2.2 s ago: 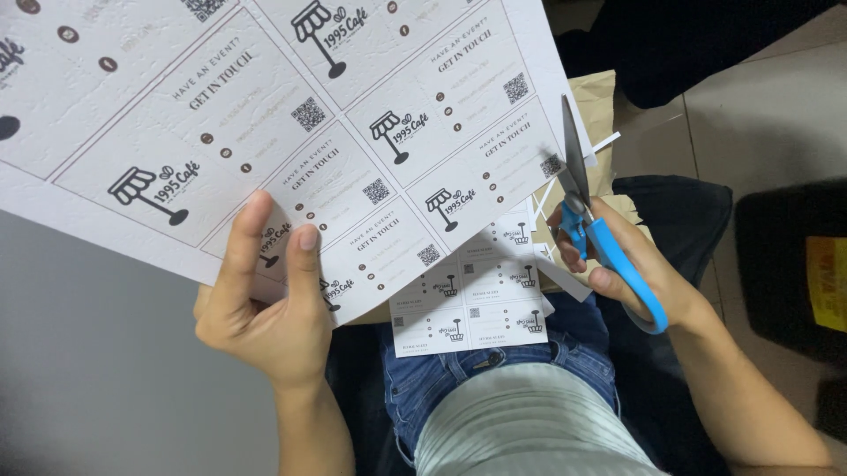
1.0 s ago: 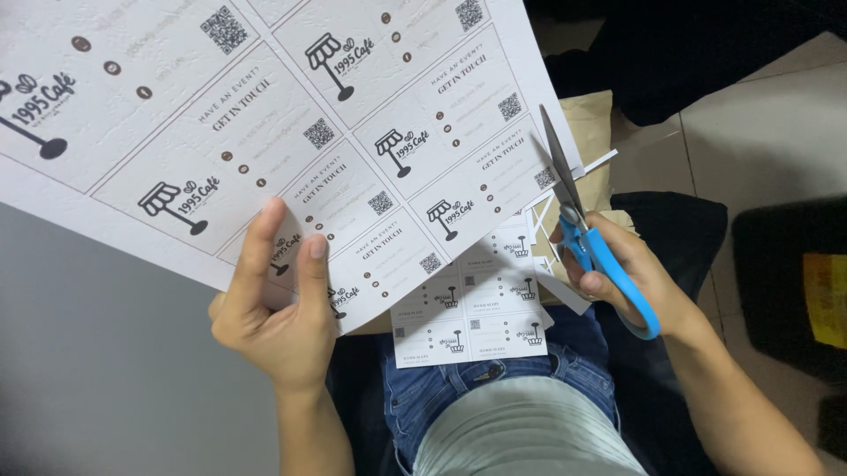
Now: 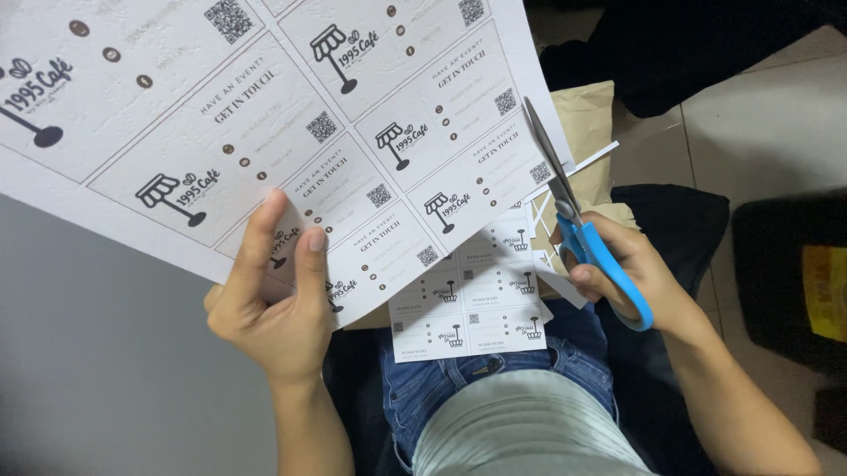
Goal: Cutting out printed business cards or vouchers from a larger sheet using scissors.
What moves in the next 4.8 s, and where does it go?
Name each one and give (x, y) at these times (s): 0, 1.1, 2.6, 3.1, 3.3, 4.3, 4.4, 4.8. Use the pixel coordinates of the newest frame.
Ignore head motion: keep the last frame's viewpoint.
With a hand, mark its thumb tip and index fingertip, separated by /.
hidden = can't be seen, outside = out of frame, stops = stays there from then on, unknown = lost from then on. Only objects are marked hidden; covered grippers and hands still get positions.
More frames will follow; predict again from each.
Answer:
large printed sheet of business cards: (328, 103) (330, 110) (315, 130) (311, 131) (321, 133) (313, 131) (311, 133) (310, 126)
blue-handled scissors: (572, 213) (572, 207) (554, 209) (550, 206) (555, 200) (551, 194) (551, 197) (547, 189)
left hand: (312, 229)/(265, 201) (314, 239)/(268, 209) (306, 257)/(257, 225) (304, 259)/(255, 228) (312, 260)/(263, 228) (316, 265)/(270, 233) stops
right hand: (569, 275)/(556, 248) (577, 268)/(553, 243) (553, 261)/(533, 242) (547, 262)/(534, 240) (550, 251)/(530, 234) (543, 246)/(521, 225) (540, 248)/(521, 228) (539, 243)/(520, 211)

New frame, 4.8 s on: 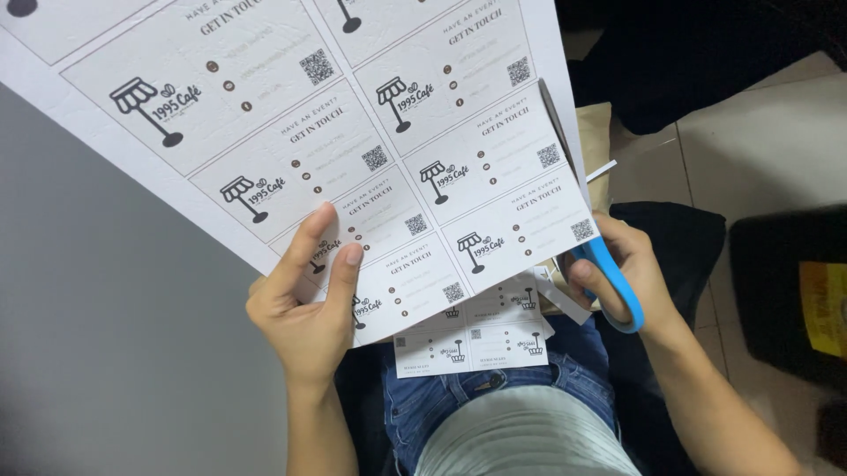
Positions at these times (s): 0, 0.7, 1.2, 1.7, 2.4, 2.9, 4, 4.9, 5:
large printed sheet of business cards: (373, 123) (370, 124) (374, 133) (370, 119) (386, 134) (392, 133) (420, 174) stops
blue-handled scissors: (588, 218) (580, 211) (583, 207) (578, 183) (588, 186) (587, 178) (608, 218) stops
left hand: (355, 251)/(321, 215) (351, 256)/(317, 221) (352, 264)/(319, 228) (352, 253)/(318, 219) (360, 260)/(334, 231) (364, 260)/(341, 231) (378, 292)/(354, 254) (383, 298)/(366, 257) (383, 298)/(366, 257)
right hand: (572, 269)/(557, 236) (560, 263)/(550, 240) (563, 266)/(550, 224) (553, 242)/(547, 221) (565, 243)/(547, 200) (565, 233)/(555, 205) (579, 260)/(575, 232) (576, 261)/(570, 235) (575, 261)/(568, 231)

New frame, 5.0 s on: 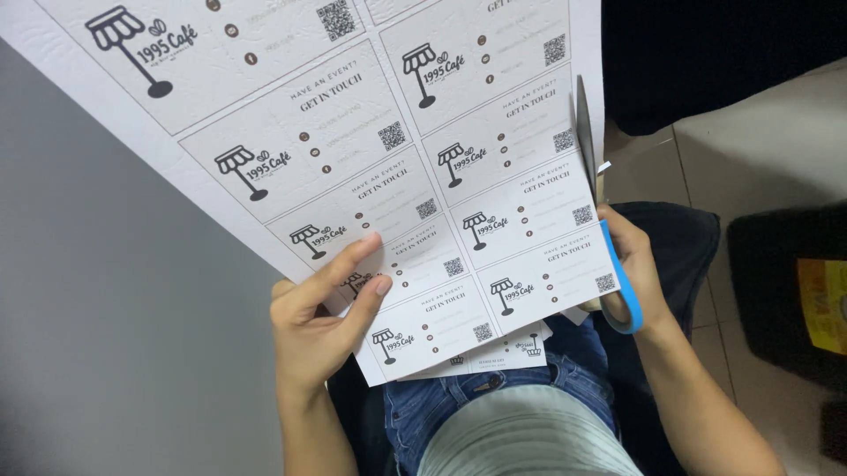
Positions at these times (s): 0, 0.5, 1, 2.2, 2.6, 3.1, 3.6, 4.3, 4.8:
large printed sheet of business cards: (426, 165) (422, 164) (421, 169) (421, 174) (393, 161) (380, 174) (386, 184) (388, 170) (394, 176)
blue-handled scissors: (600, 214) (597, 209) (595, 204) (592, 197) (565, 180) (556, 205) (559, 211) (550, 201) (560, 175)
left hand: (383, 284)/(369, 242) (382, 282)/(364, 241) (381, 288)/(366, 245) (379, 290)/(366, 252) (356, 289)/(323, 230) (337, 265)/(294, 217) (340, 278)/(302, 230) (340, 270)/(305, 214) (341, 254)/(304, 184)
right hand: (570, 258)/(564, 229) (568, 257)/(564, 225) (563, 253)/(563, 225) (558, 241)/(555, 217) (536, 227)/(536, 209) (528, 248)/(528, 224) (534, 251)/(531, 230) (525, 244)/(519, 221) (532, 226)/(524, 197)

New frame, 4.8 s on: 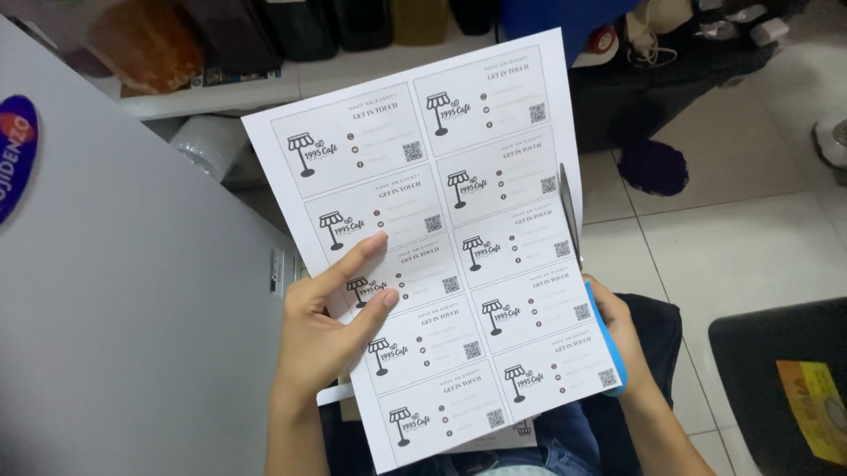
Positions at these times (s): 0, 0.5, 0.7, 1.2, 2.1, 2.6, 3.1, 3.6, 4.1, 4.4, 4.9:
large printed sheet of business cards: (443, 245) (439, 250) (438, 251) (435, 250) (433, 255) (434, 254) (426, 247) (430, 247) (439, 253) stops
blue-handled scissors: (584, 275) (591, 300) (586, 296) (582, 287) (579, 285) (581, 286) (573, 274) (575, 260) (576, 245) (576, 241) (571, 230)
left hand: (390, 300)/(375, 240) (382, 318)/(359, 265) (382, 321)/(361, 270) (376, 321)/(354, 267) (376, 323)/(353, 271) (375, 324)/(355, 270) (370, 320)/(349, 266) (373, 323)/(356, 267) (377, 325)/(359, 267) stops
right hand: (556, 317)/(550, 290) (561, 333)/(557, 310) (561, 326)/(555, 304) (560, 317)/(548, 290) (553, 322)/(547, 294) (560, 322)/(552, 303) (551, 311)/(548, 294) (551, 300)/(544, 283) (545, 286)/(540, 266) (549, 284)/(539, 260) (541, 271)/(533, 253)

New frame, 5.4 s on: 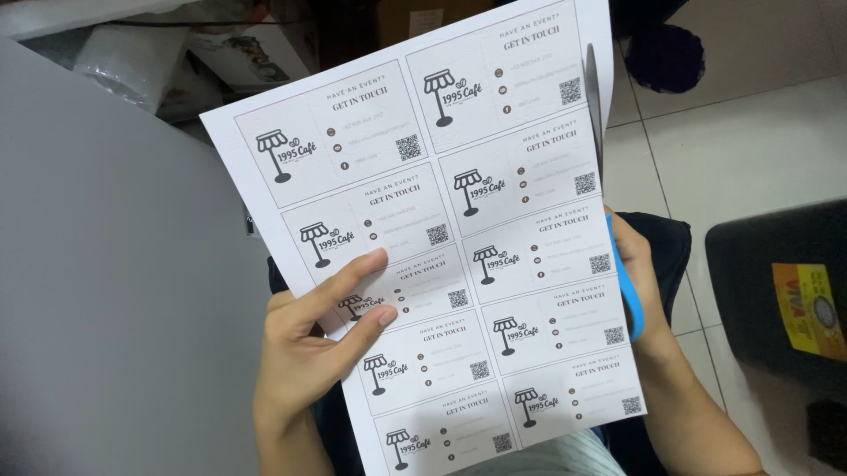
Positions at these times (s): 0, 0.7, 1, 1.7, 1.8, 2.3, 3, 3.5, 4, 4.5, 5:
large printed sheet of business cards: (454, 234) (459, 239) (465, 251) (539, 319) (568, 364) (544, 431) (462, 328) (561, 390) (612, 369) (645, 297) (551, 286)
blue-handled scissors: (606, 208) (610, 193) (616, 189) (705, 276) (748, 338) (673, 455) (775, 419) (816, 407) outside outside outside
left hand: (389, 316)/(376, 259) (392, 320)/(379, 263) (396, 326)/(385, 272) (443, 373)/(450, 315) (469, 406)/(482, 348) (481, 457)/(489, 395) (406, 371)/(379, 292) (469, 369)/(441, 268) (450, 356)/(474, 293) (526, 372)/(530, 362) (448, 333)/(440, 307)
right hand: (568, 263)/(555, 244) (569, 260)/(552, 245) (568, 257)/(551, 245) (628, 333)/(606, 318) (665, 396)/(642, 375) (632, 425)/(610, 406) (751, 461)/(727, 415) (696, 442)/(721, 389) (752, 431)/(783, 383) (827, 452)/outside (744, 430)/(791, 391)

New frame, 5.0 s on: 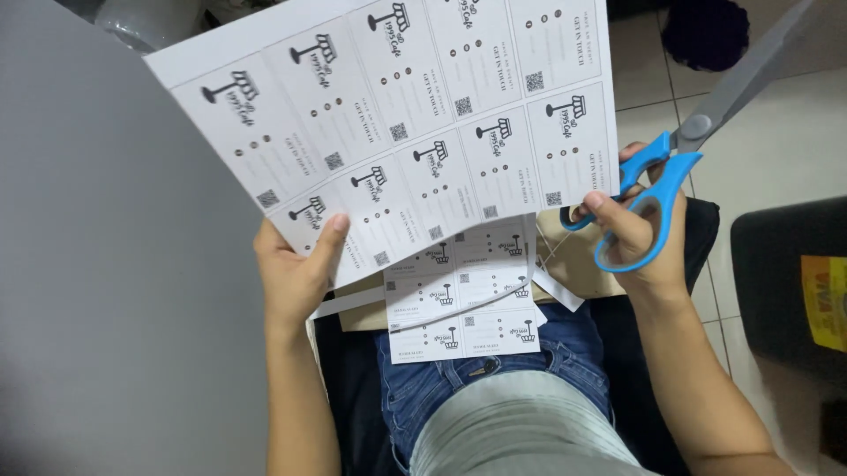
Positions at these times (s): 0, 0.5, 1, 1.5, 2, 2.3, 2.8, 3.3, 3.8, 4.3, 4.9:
large printed sheet of business cards: (413, 136) (400, 143) (319, 115) (327, 125) (332, 120) (332, 119) (332, 120) (338, 118) stops
blue-handled scissors: (684, 143) (709, 136) (596, 222) (589, 224) (595, 217) (595, 216) (596, 214) (598, 212) stops
left hand: (335, 222)/(318, 201) (318, 229)/(299, 195) (253, 216)/(189, 179) (250, 223)/(169, 189) (252, 220)/(165, 189) (254, 220)/(169, 191) (254, 221)/(165, 191) (256, 218)/(170, 190) (259, 218)/(174, 189) stops
right hand: (597, 200)/(624, 154) (615, 196)/(641, 142) (579, 275)/(562, 221) (580, 277)/(555, 221) (584, 278)/(560, 214) stops

